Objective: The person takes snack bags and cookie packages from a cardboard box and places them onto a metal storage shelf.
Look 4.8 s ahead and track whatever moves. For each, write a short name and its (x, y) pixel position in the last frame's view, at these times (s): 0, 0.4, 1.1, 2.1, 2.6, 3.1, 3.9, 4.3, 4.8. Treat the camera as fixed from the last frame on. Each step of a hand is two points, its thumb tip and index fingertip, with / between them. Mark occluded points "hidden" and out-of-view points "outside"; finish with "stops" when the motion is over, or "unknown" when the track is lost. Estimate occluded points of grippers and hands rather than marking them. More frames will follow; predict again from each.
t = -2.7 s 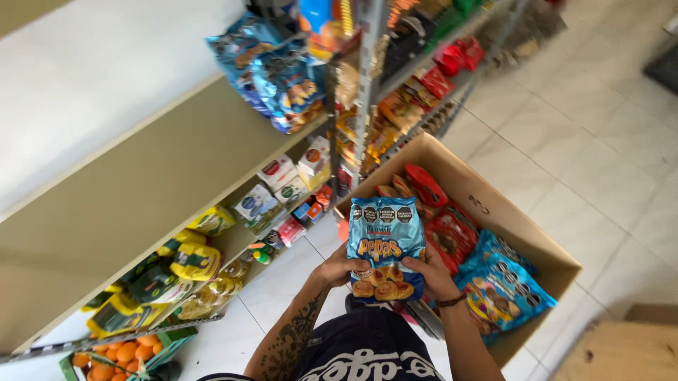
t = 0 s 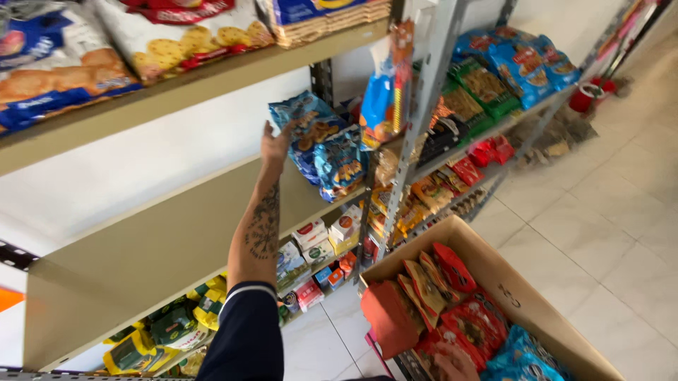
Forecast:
blue Diversión cookie bag: (519, 370) (519, 370) (519, 370) outside outside (496, 361) (341, 312) (274, 229) (275, 187)
left hand: (292, 120)/(266, 122) (357, 217)/(352, 210) (488, 354)/(481, 351) outside outside (475, 374)/(473, 343) (325, 333)/(334, 306) (259, 237)/(260, 224) (260, 183)/(251, 177)
right hand: (435, 351)/(434, 345) (451, 373)/(460, 365) outside outside outside (505, 373)/(500, 367) (385, 324)/(370, 315) (392, 331)/(382, 324) (401, 331)/(396, 327)

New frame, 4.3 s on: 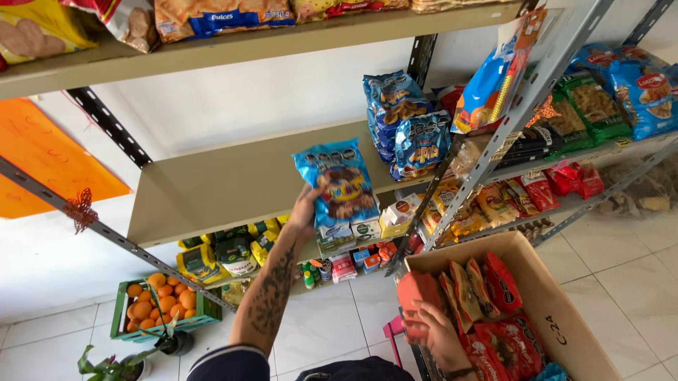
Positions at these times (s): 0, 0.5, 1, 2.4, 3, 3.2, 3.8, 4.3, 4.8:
blue Diversión cookie bag: (338, 184) (345, 152) stops
blue Diversión cookie bag: (552, 374) (552, 374) (552, 374) (552, 374) (552, 374) (552, 374) outside outside outside
left hand: (325, 185)/(326, 177) (334, 143)/(327, 137) (359, 163)/(351, 137) (416, 313)/(417, 312) (457, 357)/(453, 354) (463, 366)/(459, 363) (471, 367)/(470, 361) (486, 367)/(484, 361) (512, 378)/(500, 380)
right hand: (420, 308)/(411, 301) (428, 314)/(423, 311) (421, 308)/(416, 305) (453, 363)/(448, 352) outside outside outside outside outside

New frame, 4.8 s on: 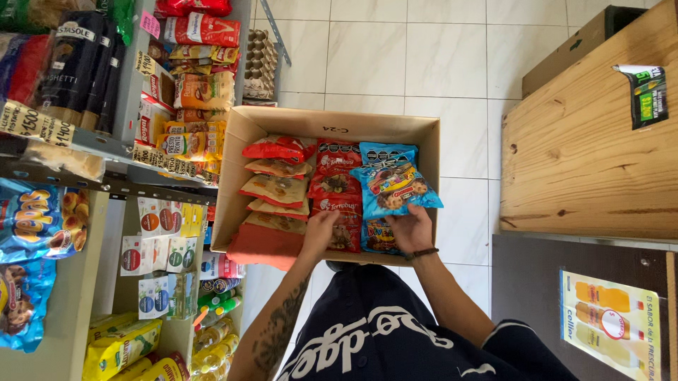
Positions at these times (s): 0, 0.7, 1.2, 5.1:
blue Diversión cookie bag: (395, 187) (345, 213) (307, 247) outside
left hand: (342, 210)/(343, 215) (328, 214)/(327, 202) (289, 250)/(286, 227) (30, 297)/(2, 295)
right hand: (409, 201)/(396, 187) (423, 234)/(381, 229) (318, 252)/(308, 215) (285, 250)/(284, 248)

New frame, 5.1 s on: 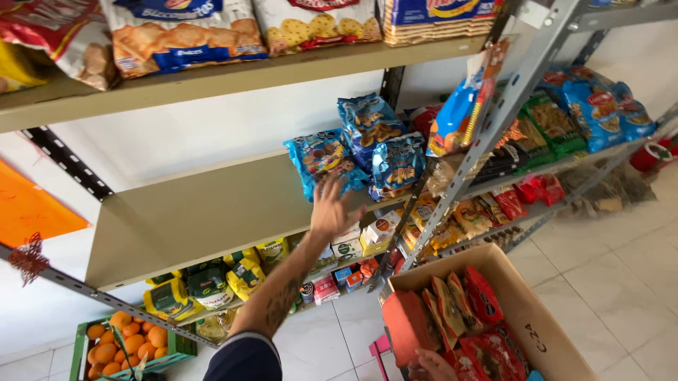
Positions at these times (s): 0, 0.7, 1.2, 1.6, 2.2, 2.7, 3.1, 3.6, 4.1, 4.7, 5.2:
blue Diversión cookie bag: outside outside outside outside outside outside outside (518, 380) (433, 319) (375, 302) (336, 241)
left hand: (367, 206)/(355, 190) outside outside outside outside outside outside outside/(496, 348) (426, 337)/(418, 300) (377, 321)/(369, 296) (325, 256)/(323, 241)
right hand: (422, 354)/(415, 351) outside outside outside outside outside outside outside (462, 333)/(484, 311) (377, 324)/(384, 304) (397, 295)/(384, 283)

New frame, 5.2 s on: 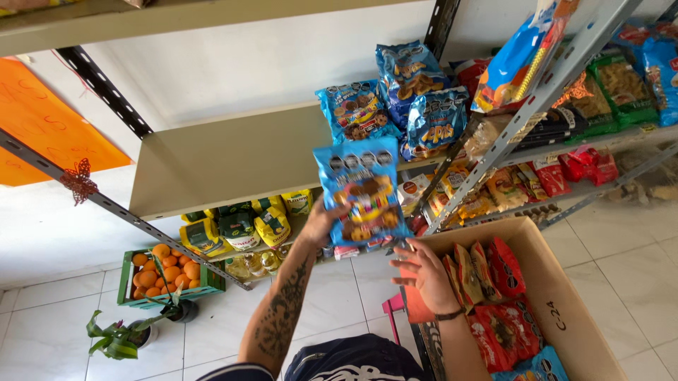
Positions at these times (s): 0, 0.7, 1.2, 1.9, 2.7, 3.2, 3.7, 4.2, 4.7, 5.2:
blue Diversión cookie bag: (362, 193) (350, 90) (359, 96) (356, 100) (358, 110) stops
blue Diversión cookie bag: (533, 370) (533, 370) (533, 370) (533, 370) (533, 370) outside outside outside outside (566, 372)
left hand: (351, 204)/(349, 191) (349, 88)/(343, 85) (356, 97)/(331, 97) (392, 127)/(381, 89) (507, 369)/(500, 348) outside outside outside outside (561, 351)/(562, 339)
right hand: (420, 250)/(407, 239) (430, 277)/(424, 271) (439, 283)/(434, 275) (445, 306)/(440, 299) outside outside outside outside outside outside

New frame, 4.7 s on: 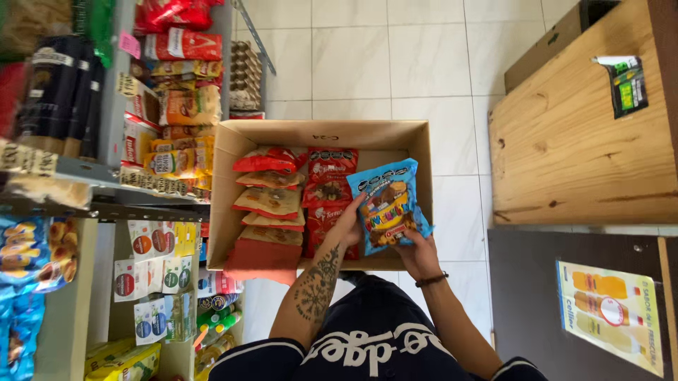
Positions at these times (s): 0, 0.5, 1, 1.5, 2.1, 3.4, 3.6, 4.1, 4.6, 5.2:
blue Diversión cookie bag: (389, 206) (354, 198) (272, 224) (135, 334) outside outside outside outside stops
left hand: (367, 191)/(381, 202) (339, 189)/(332, 178) (239, 214)/(253, 225) (80, 326)/(127, 330) outside (79, 367)/outside (64, 364)/outside (61, 373)/outside (184, 329)/(172, 342) (273, 274)/(258, 273)
right hand: (401, 226)/(404, 212) (383, 223)/(379, 198) (306, 216)/(290, 202) (253, 241)/(234, 243) (204, 284)/(192, 284) (41, 342)/(48, 316) (32, 345)/(41, 312) (53, 344)/(50, 314) (175, 309)/(174, 295) (294, 257)/(293, 249)

